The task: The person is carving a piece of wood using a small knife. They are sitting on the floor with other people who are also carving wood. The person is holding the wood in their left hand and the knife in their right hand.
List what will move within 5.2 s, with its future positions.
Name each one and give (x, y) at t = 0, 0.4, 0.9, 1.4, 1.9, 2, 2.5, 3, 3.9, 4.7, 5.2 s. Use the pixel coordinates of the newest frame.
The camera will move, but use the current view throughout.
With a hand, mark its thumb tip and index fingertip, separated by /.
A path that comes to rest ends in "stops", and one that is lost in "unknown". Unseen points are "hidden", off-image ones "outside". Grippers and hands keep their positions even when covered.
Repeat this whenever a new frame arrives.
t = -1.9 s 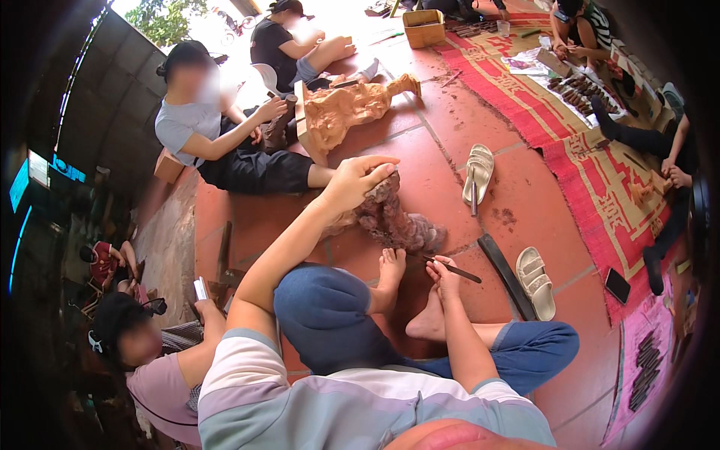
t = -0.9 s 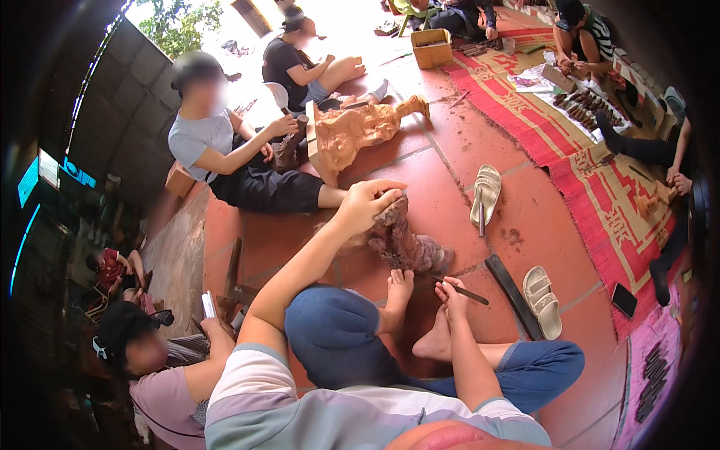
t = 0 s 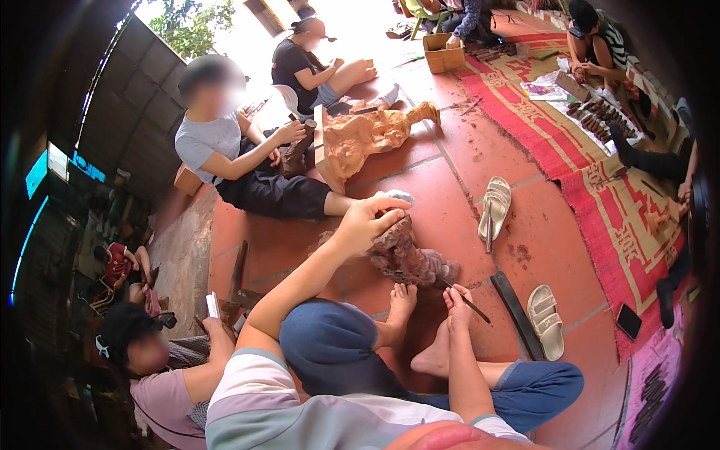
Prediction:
dark reddish-brown wood carving: (405, 258) (410, 252) (414, 242) (418, 232) (411, 242) (411, 241) (414, 238) (413, 237) (420, 238) stops
small flat metal carving knife: (467, 301) (466, 299) (462, 291) (477, 287) (459, 283) (454, 277) (459, 271) (459, 265) (467, 261) stops
left hand: (400, 215)/(406, 208) (397, 218)/(406, 216) (398, 223)/(410, 220) (398, 211)/(408, 206) (379, 194)/(384, 190) (378, 194)/(383, 190) (377, 191)/(384, 188) (376, 187)/(383, 183) (382, 188)/(389, 184) stops
right hand: (453, 289)/(455, 286) (453, 287)/(456, 283) (446, 283)/(449, 280) (461, 275)/(462, 272) (443, 272)/(447, 270) (438, 268)/(442, 266) (442, 261)/(445, 261) (444, 258)/(446, 258) (446, 255)/(448, 254) stops

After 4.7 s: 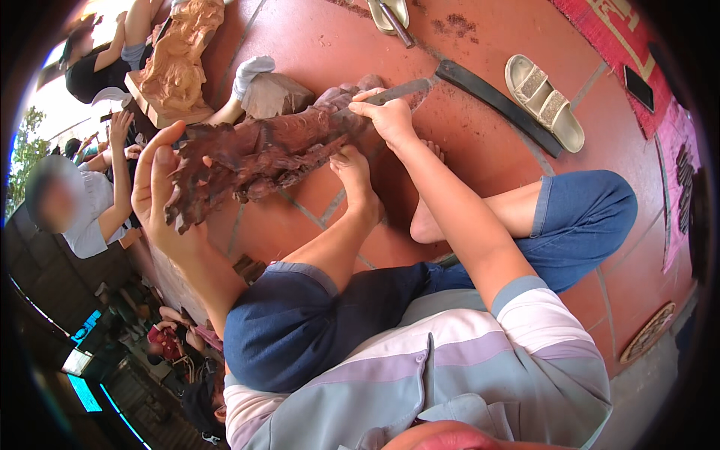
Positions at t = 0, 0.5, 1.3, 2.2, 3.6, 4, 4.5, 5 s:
dark reddish-brown wood carving: (273, 148) (265, 153) (262, 152) (262, 149) (269, 147) (261, 149) (293, 154) (267, 146)
small flat metal carving knife: (388, 94) (390, 93) (381, 93) (384, 89) (385, 78) (392, 89) (408, 74) (412, 94)
left hand: (156, 153)/(169, 129) (157, 149)/(170, 126) (164, 147)/(176, 124) (162, 148)/(174, 125) (167, 146)/(181, 122) (188, 121)/(205, 105) (202, 117)/(218, 97) (192, 109)/(203, 95)
right hand: (351, 107)/(355, 102) (355, 102)/(359, 98) (351, 101)/(355, 96) (352, 95)/(357, 90) (354, 90)/(356, 85) (360, 96)/(362, 93) (369, 83)/(372, 76) (381, 96)/(379, 92)

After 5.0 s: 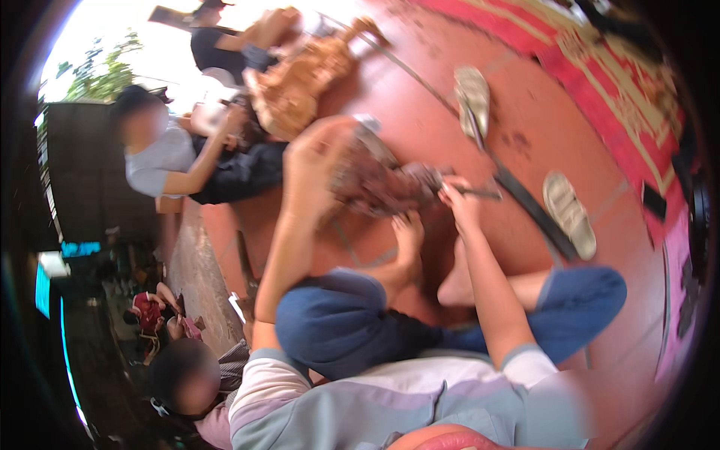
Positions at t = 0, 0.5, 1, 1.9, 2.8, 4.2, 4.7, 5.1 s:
small flat metal carving knife: (468, 191) (455, 170) (455, 164) (462, 166) (462, 169) (456, 184) (456, 186) (468, 183)
left hand: (345, 133)/(353, 128) (336, 136)/(346, 127) (339, 149)/(349, 143) (334, 143)/(340, 134) (338, 146)/(344, 133) (336, 146)/(342, 134) (343, 147)/(348, 135) (342, 146)/(348, 134)
right hand: (445, 186)/(445, 182) (429, 176)/(431, 172) (427, 174)/(430, 172) (431, 172)/(435, 169) (432, 171)/(436, 170) (432, 181)/(437, 181) (431, 183)/(437, 182) (442, 178)/(447, 178)

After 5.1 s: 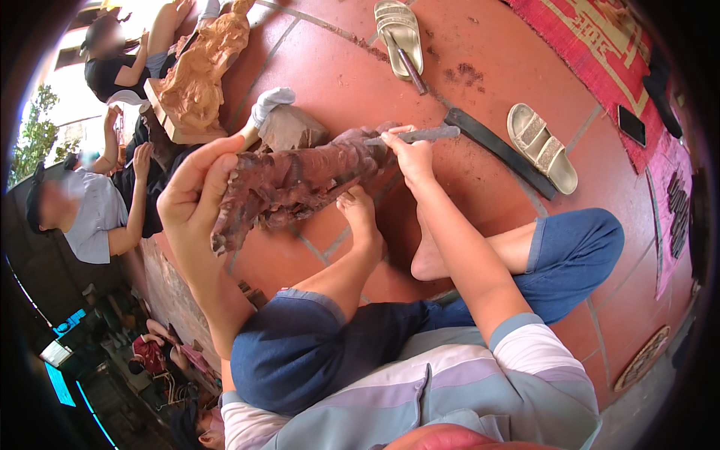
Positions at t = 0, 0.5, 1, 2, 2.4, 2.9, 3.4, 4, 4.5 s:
dark reddish-brown wood carving: (302, 180) (295, 187) (313, 187) (287, 195) (283, 192) (281, 186) (281, 186) (279, 186) (285, 187)
small flat metal carving knife: (414, 136) (404, 128) (318, 13) (446, 141) (398, 140) (401, 129) (401, 129) (404, 139) (408, 148)
left hand: (225, 162)/(229, 141) (219, 158)/(226, 141) (217, 152)/(231, 138) (201, 159)/(217, 138) (189, 175)/(210, 144) (183, 181)/(206, 144) (183, 188)/(205, 144) (187, 180)/(209, 144) (190, 171)/(206, 140)
right hand: (381, 138)/(387, 135) (369, 137)/(375, 133) (247, 45)/(255, 24) (409, 137)/(413, 129) (369, 151)/(370, 146) (365, 144)/(368, 140) (368, 142)/(370, 139) (370, 148)/(374, 146) (373, 151)/(378, 149)

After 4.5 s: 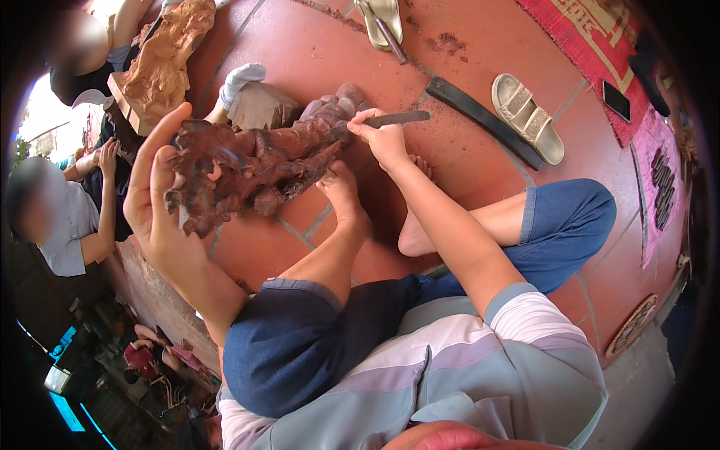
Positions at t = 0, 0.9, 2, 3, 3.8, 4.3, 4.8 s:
dark reddish-brown wood carving: (264, 160) (280, 160) (266, 162) (265, 158) (269, 160) (263, 166) (259, 169)
small flat metal carving knife: (387, 119) (380, 120) (380, 120) (385, 115) hidden (403, 112) (387, 120)
left hand: (156, 151)/(173, 114) (186, 138)/(197, 108) (178, 143)/(190, 112) (156, 145)/(173, 109) (190, 142)/(198, 110) (179, 153)/(187, 123) (184, 152)/(191, 122)

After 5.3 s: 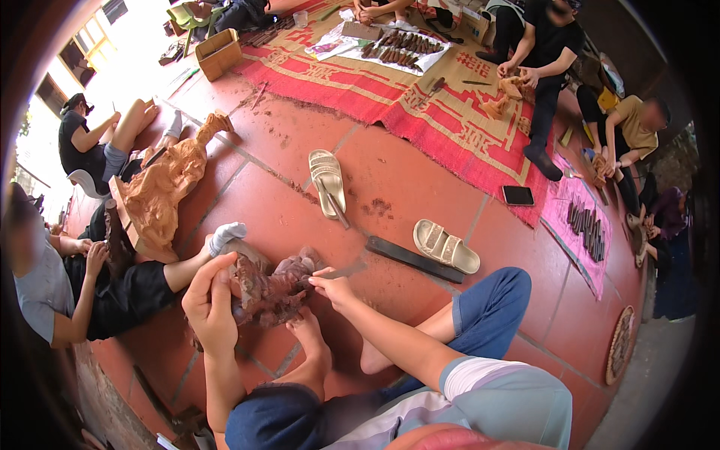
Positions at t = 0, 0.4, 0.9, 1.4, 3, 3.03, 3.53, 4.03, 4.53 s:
left hand: (221, 269)/(228, 253) (222, 271)/(229, 255) (222, 268)/(229, 251) (203, 270)/(207, 252) stops

